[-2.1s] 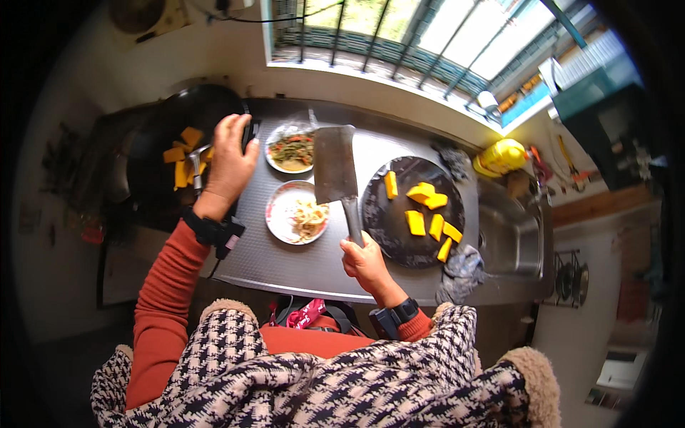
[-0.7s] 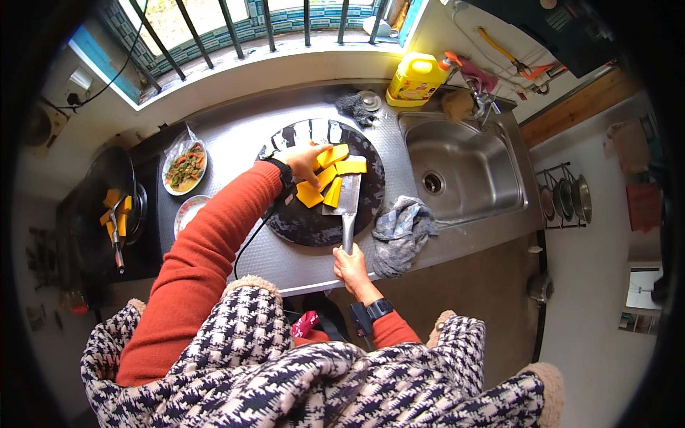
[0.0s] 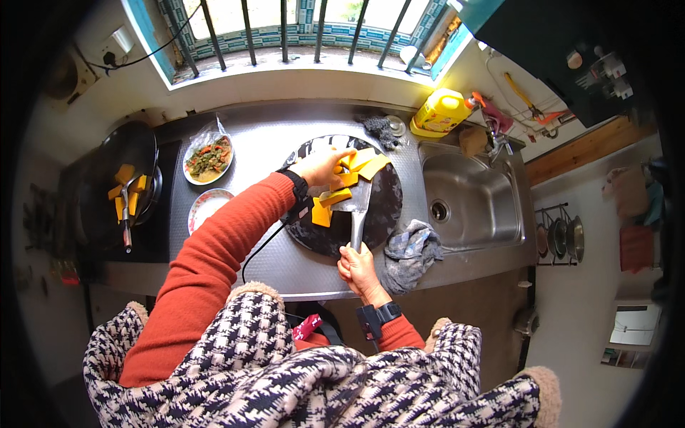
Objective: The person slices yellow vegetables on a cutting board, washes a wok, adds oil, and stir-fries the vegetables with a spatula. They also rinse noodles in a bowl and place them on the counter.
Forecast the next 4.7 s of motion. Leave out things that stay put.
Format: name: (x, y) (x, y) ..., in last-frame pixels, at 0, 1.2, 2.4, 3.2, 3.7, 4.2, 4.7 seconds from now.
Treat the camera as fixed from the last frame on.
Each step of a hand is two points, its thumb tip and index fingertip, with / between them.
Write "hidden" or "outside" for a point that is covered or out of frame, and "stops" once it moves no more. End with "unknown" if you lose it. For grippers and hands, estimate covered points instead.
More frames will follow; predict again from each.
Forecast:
steel cleaver: (355, 201) (186, 180) (355, 269) (239, 222) (234, 230) (418, 235) (413, 225)
bunch of yellow vegetable slices: (359, 167) (164, 231) stops
bunch of three yellow vegetable slices: (323, 209) (323, 209) (316, 208) (220, 186) (174, 215) stops
left hand: (338, 183)/(353, 153) (177, 160)/(172, 148) (312, 199)/(307, 182) (240, 192)/(216, 177) (150, 201)/(151, 199) (166, 276)/(164, 269) (377, 257)/(376, 234)
right hand: (342, 246)/(348, 251) (222, 226)/(228, 227) (349, 323)/(354, 323) (263, 286)/(271, 285) (272, 282)/(278, 282) (428, 282)/(440, 278) (422, 271)/(432, 265)

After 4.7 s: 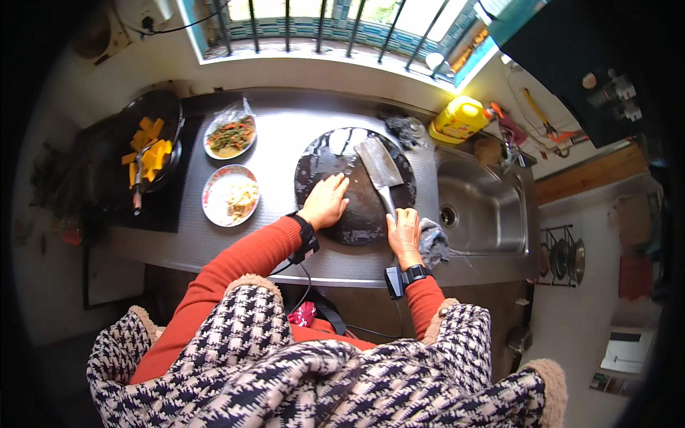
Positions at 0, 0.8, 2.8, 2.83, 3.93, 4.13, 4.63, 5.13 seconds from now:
metal spatula with dark handle: (138, 177) (138, 177) (123, 140) (124, 139) (118, 136) (128, 122) (164, 122) (115, 125)
left hand: (346, 199)/(346, 179) (260, 233)/(264, 221) (191, 239)/(189, 241) (190, 239)/(189, 241) (184, 232)/(183, 234) (182, 232)/(182, 234) (180, 228)/(180, 230) (178, 224)/(179, 226)
right hand: (388, 217)/(398, 212) (284, 183)/(277, 173) (163, 122)/(165, 118) (164, 118)/(166, 114) (168, 121)/(164, 121) (176, 100)/(175, 99) (203, 100)/(206, 101) (156, 106)/(154, 108)

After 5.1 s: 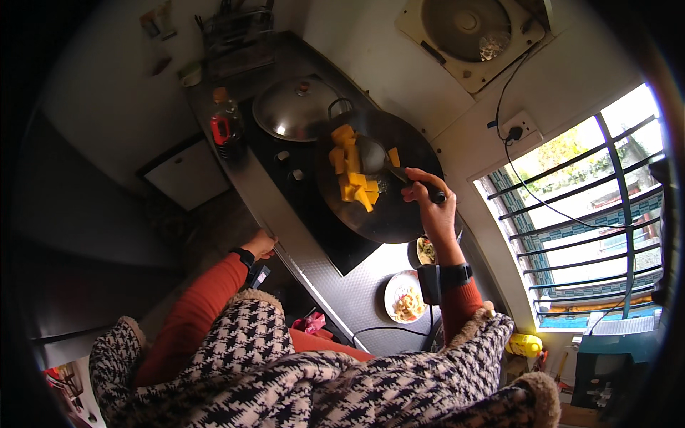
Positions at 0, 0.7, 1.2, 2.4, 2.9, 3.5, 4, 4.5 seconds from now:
metal spatula with dark handle: (396, 171) (384, 190) (425, 167) (406, 174) (420, 175) (395, 164) (372, 196) (452, 185)
right hand: (421, 182)/(413, 173) (410, 185)/(400, 188) (473, 184)/(458, 180) (439, 195)/(433, 183) (449, 179)/(446, 177) (418, 182)/(412, 170) (390, 232)/(384, 219) (477, 177)/(470, 178)

